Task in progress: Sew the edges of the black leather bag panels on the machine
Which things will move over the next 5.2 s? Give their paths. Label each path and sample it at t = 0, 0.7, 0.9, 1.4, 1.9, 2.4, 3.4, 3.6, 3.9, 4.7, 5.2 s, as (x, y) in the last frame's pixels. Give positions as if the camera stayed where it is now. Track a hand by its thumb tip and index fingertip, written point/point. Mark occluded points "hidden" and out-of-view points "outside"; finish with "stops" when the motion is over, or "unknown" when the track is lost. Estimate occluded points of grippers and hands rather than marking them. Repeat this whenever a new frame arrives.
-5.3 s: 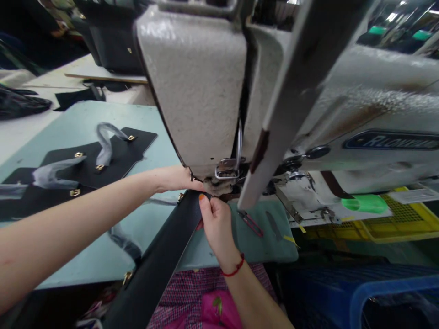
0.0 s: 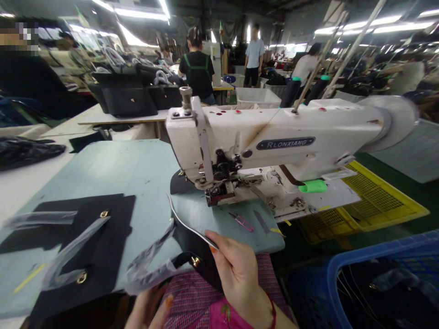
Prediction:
black leather panel with wrapped handle: (181, 183) (181, 183) (181, 183) (181, 183) (181, 183) (181, 183) (181, 183) (181, 183) (181, 183) (181, 183) (184, 170)
black leather panel with wrapped handle: (194, 247) (185, 191) (187, 196) (190, 200) (189, 198) (187, 198) (181, 190) (177, 188) (168, 194) (175, 217) (175, 217)
left hand: (162, 299)/(159, 271) (189, 202)/(190, 202) (191, 191)/(189, 189) (195, 185)/(190, 180) (195, 195)/(195, 198) (194, 195)/(196, 196) (191, 193)/(192, 199) (191, 197)/(192, 201) (193, 205)/(193, 203) (209, 263)/(220, 260) unknown
right hand: (216, 248)/(204, 232) (204, 214)/(198, 231) (204, 205)/(198, 220) (204, 197)/(196, 212) (202, 198)/(197, 219) (202, 198)/(194, 215) (201, 194)/(196, 214) (203, 195)/(200, 216) (204, 196)/(206, 218) (240, 219)/(241, 214) (249, 220)/(248, 219)

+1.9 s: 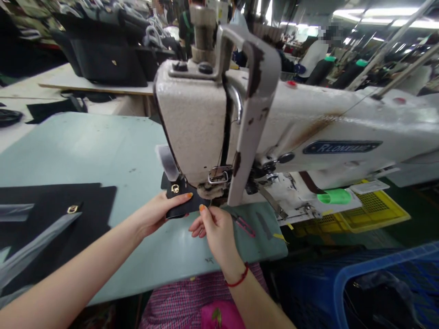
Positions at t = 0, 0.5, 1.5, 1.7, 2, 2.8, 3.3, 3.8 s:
black leather panel with wrapped handle: (173, 175) (173, 175) (173, 175) (173, 175) (173, 175) (173, 175) (179, 160) (182, 154)
black leather panel with wrapped handle: (184, 196) (181, 196) (174, 187) (170, 184) (158, 192) (166, 220) stops
pink thread snips: (245, 226) (245, 226) (245, 226) (245, 226) (245, 226) (241, 223) (249, 225) (198, 198)
left hand: (193, 197)/(192, 199) (192, 198)/(193, 197) (188, 196)/(188, 202) (188, 200)/(188, 204) (191, 211)/(189, 205) (211, 296)/(224, 289) unknown
right hand: (202, 203)/(194, 227) (202, 202)/(191, 222) (201, 197)/(193, 223) (203, 198)/(199, 225) (204, 201)/(206, 228) (242, 224)/(243, 217) (254, 228)/(251, 225) (195, 204)/(200, 208)

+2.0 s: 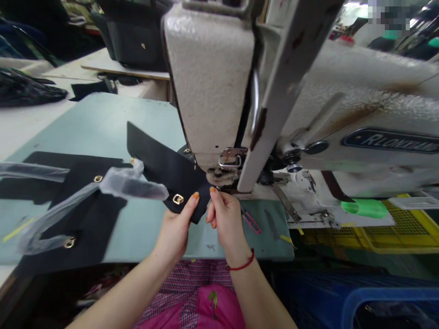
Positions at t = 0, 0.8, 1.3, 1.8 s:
black leather panel with wrapped handle: (185, 152) (185, 152) (193, 143) (197, 140)
black leather panel with wrapped handle: (170, 174) (175, 201) stops
pink thread snips: (250, 220) (247, 218) (256, 221) (207, 185)
left hand: (198, 196)/(198, 191) (208, 282)/(222, 278) unknown
right hand: (213, 188)/(211, 216) (249, 218)/(251, 212) (261, 225)/(258, 221) (204, 190)/(208, 195)

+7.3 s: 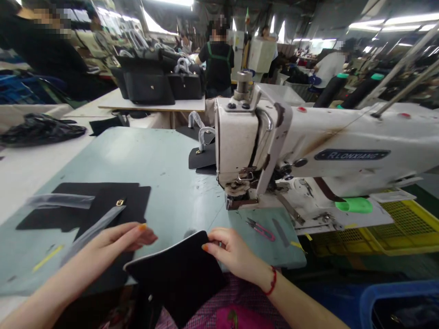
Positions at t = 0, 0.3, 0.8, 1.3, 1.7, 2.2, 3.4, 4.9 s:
black leather panel with wrapped handle: (175, 276) (190, 271) (202, 257) (206, 263) (208, 266) (209, 261) (200, 261) (208, 270)
pink thread snips: (261, 230) (261, 230) (261, 230) (261, 230) (261, 230) (261, 230) hidden (229, 241)
right hand: (203, 246)/(209, 255) (205, 238)/(209, 251) (221, 220)/(215, 228) (219, 220)/(217, 232) (227, 218)/(221, 220) (226, 226)/(222, 232) (230, 225)/(226, 230) (230, 234)/(230, 245)

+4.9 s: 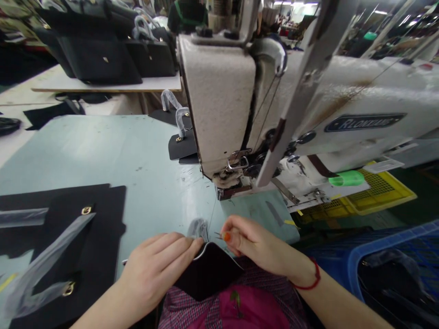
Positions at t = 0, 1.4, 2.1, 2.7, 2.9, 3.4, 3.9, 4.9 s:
black leather panel with wrapped handle: (204, 272) outside outside outside outside outside (282, 324) (281, 325)
pink thread snips: (225, 237) outside outside outside outside (317, 315) outside (344, 327)
left hand: (189, 256)/(202, 243) outside outside/(295, 322) (272, 315)/(271, 282) (275, 313)/(271, 280) (276, 306)/(274, 276) (275, 301)/(273, 278) outside
right hand: (225, 231)/(227, 240) (319, 314)/(302, 314) outside/(341, 328) (314, 327)/(295, 292) (310, 320)/(292, 286) (306, 304)/(291, 278) (337, 328)/(317, 271) (306, 313)/(291, 307)

